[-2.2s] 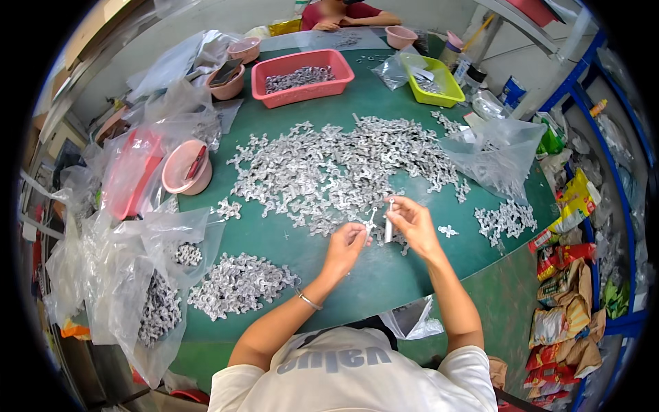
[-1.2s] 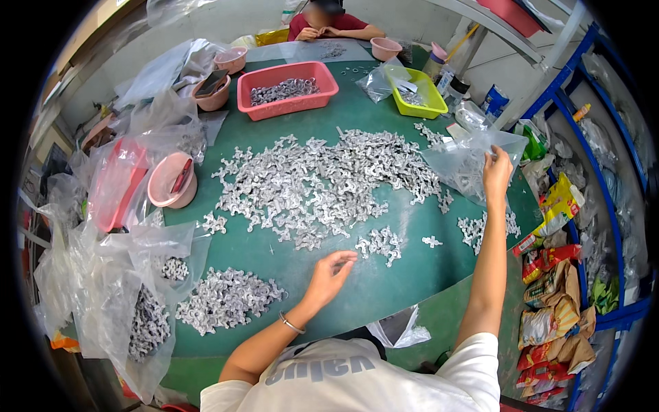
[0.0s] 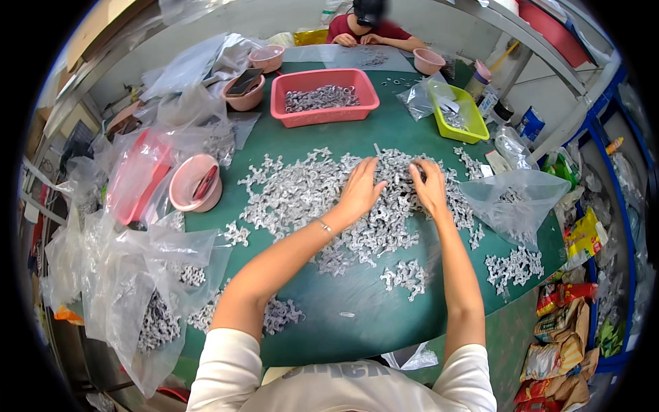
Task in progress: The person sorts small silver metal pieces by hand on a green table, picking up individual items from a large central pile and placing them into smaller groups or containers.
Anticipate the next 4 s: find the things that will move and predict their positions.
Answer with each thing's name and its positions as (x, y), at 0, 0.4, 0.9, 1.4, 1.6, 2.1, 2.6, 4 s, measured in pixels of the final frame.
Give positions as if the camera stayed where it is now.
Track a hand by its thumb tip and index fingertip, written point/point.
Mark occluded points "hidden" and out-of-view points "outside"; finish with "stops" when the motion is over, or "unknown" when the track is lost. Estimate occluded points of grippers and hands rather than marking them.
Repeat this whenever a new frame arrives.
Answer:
bunch of silver metal pieces: (396, 180) (411, 187) (401, 198) (390, 237) (383, 252) (371, 276) (363, 271) hidden
left hand: (385, 183)/(378, 160) (408, 188)/(406, 171) (396, 207)/(401, 182) (381, 244)/(393, 226) (372, 262)/(384, 247) (345, 291)/(349, 263) (349, 286)/(339, 262) (355, 318)/(352, 296)
right hand: (410, 171)/(416, 163) (421, 176)/(422, 169) (408, 191)/(414, 182) (393, 239)/(404, 222) (386, 259)/(395, 240) (395, 282)/(398, 272) (379, 291)/(388, 266) (376, 315)/(372, 299)

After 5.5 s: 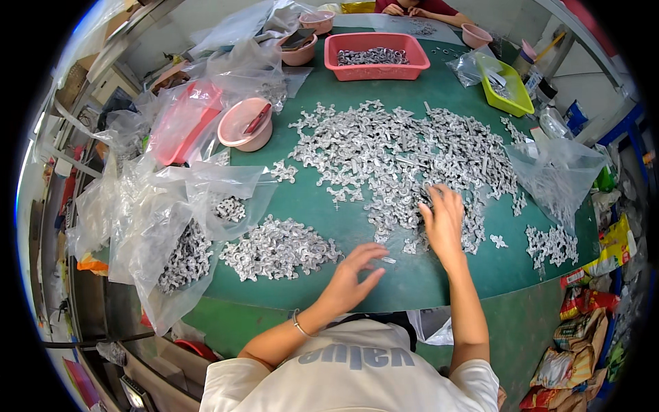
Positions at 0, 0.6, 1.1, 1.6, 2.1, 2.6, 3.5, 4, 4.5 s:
ornate silver cross pendant: hidden (445, 219) (453, 213) (412, 250) (405, 260) (380, 261) (383, 261) (271, 222) hidden
left hand: (378, 271)/(384, 253) (385, 275)/(393, 259) (389, 274)/(397, 257) (400, 267)/(401, 238) (390, 260)/(396, 251) (378, 251)/(387, 248) (383, 254)/(388, 242) (261, 220)/(261, 214) (317, 228)/(311, 210)
right hand: (423, 208)/(430, 193) (447, 213)/(449, 210) (454, 220)/(456, 207) (420, 254)/(422, 238) (410, 273)/(410, 249) (407, 222)/(413, 209) (412, 249)/(410, 244) (412, 255)/(409, 253) (440, 221)/(447, 212)

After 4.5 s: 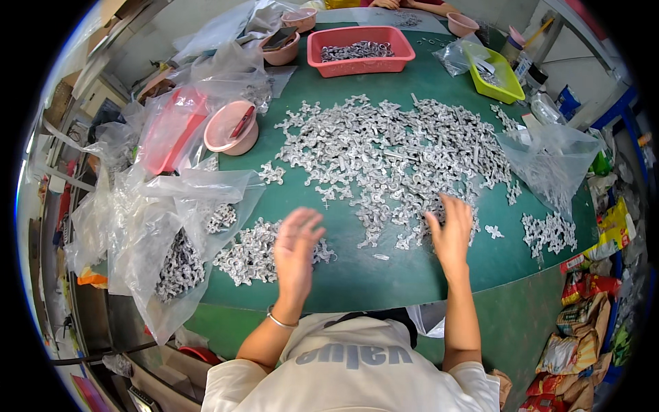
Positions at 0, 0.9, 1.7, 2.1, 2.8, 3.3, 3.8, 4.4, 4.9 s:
silver cross pendant: hidden (421, 227) (414, 261) (416, 263) hidden hidden hidden hidden hidden
silver cross pendant: hidden hidden hidden hidden (417, 231) (418, 245) (403, 273) (409, 261) (500, 114)
left hand: (306, 229)/(299, 210) (396, 254)/(397, 230) (388, 261)/(393, 266) (393, 269)/(398, 271) (309, 250)/(309, 231) (363, 264)/(368, 242) (392, 286)/(401, 257) (397, 279)/(404, 248) (376, 251)/(380, 229)
right hand: (433, 214)/(441, 205) (425, 237)/(431, 221) (429, 262)/(423, 254) (432, 257)/(425, 251) (421, 238)/(426, 225) (423, 251)/(426, 237) (407, 277)/(411, 254) (418, 268)/(423, 253) (507, 118)/(509, 118)

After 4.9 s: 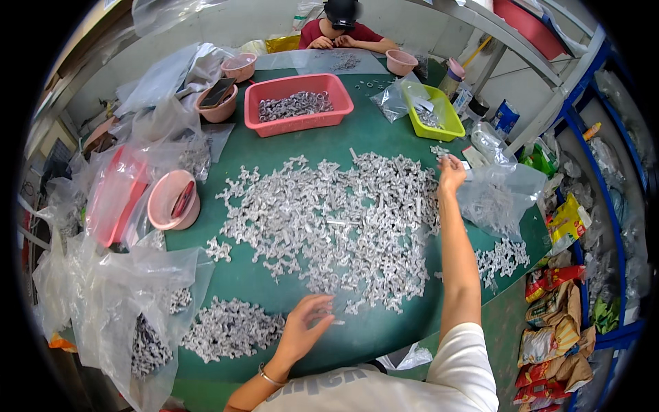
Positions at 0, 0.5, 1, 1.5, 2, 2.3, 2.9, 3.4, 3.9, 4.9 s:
silver cross pendant: hidden hidden (409, 281) (389, 300) (376, 336) (376, 336) (369, 347) hidden hidden hidden
silver cross pendant: hidden hidden hidden hidden hidden hidden hidden (400, 298) (385, 318) (345, 343)
left hand: (332, 319)/(333, 299) (330, 323)/(332, 305) (351, 348)/(357, 331) (355, 338)/(356, 314) (367, 345)/(372, 319) (368, 349)/(369, 323) (361, 344)/(359, 336) (277, 315)/(274, 315) (322, 337)/(324, 318) (333, 343)/(338, 343)
right hand: (448, 158)/(450, 157) (435, 204)/(434, 200) (404, 282)/(409, 274) (395, 293)/(389, 287) (382, 330)/(378, 318) (380, 351)/(388, 333) (379, 342)/(379, 340) (409, 294)/(408, 288) (393, 313)/(393, 303) (365, 337)/(364, 339)

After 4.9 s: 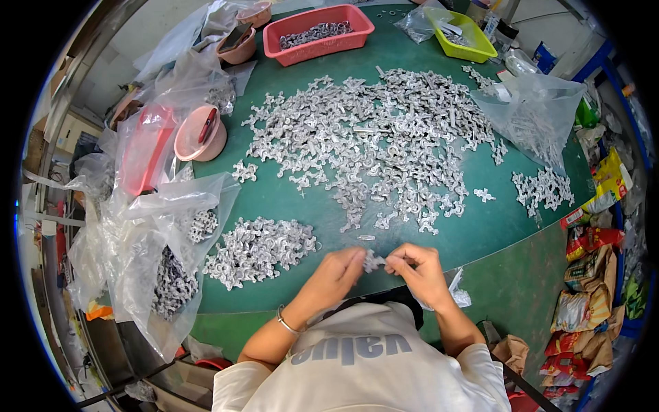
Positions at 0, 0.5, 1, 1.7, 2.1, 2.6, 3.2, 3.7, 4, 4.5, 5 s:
silver cross pendant: hidden hidden (425, 216) (400, 244) (401, 252) hidden hidden hidden hidden hidden hidden
silver cross pendant: hidden hidden hidden hidden hidden (428, 221) (422, 208) (392, 242) (395, 252) (403, 257) (406, 263)
left hand: (358, 260)/(365, 261) (301, 257)/(309, 247) (365, 254)/(366, 235) (386, 260)/(387, 238) (378, 258)/(382, 244) (322, 248)/(328, 231) (340, 248)/(343, 229) (379, 258)/(382, 239) (378, 264)/(381, 260) (380, 269)/(389, 268) (383, 275)/(395, 275)
right hand: (394, 255)/(394, 259) (411, 214)/(415, 209) (421, 223)/(427, 214) (404, 243)/(403, 232) (416, 256)/(408, 241) (428, 226)/(431, 213) (430, 208)/(425, 201) (409, 238)/(395, 228) (408, 243)/(400, 247) (418, 241)/(404, 251) (423, 247)/(408, 249)

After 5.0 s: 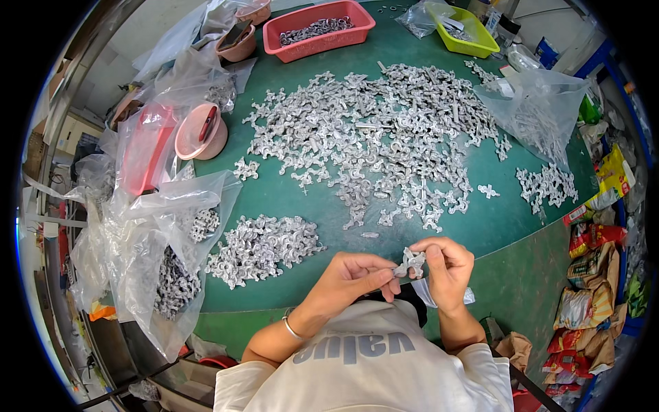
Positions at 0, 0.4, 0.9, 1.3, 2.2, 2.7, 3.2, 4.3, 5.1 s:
silver cross pendant: (411, 262) (413, 265) (412, 266) (419, 276) (450, 292) (478, 291) (483, 294) (480, 296) (475, 294)
left hand: (388, 274)/(399, 273) (389, 276)/(400, 273) (391, 281)/(398, 280) (405, 302)/(409, 294) (432, 313)/(436, 305) (455, 294)/(468, 286) (459, 295)/(470, 291) (458, 294)/(467, 295) (454, 287)/(463, 291)
right hand: (428, 246)/(412, 247) (422, 242)/(425, 259) (419, 238)/(424, 262) (422, 241)/(425, 266) (471, 273)/(452, 276) (491, 290)/(476, 277) (492, 298)/(484, 287) (495, 306)/(484, 290) (491, 301)/(480, 289)

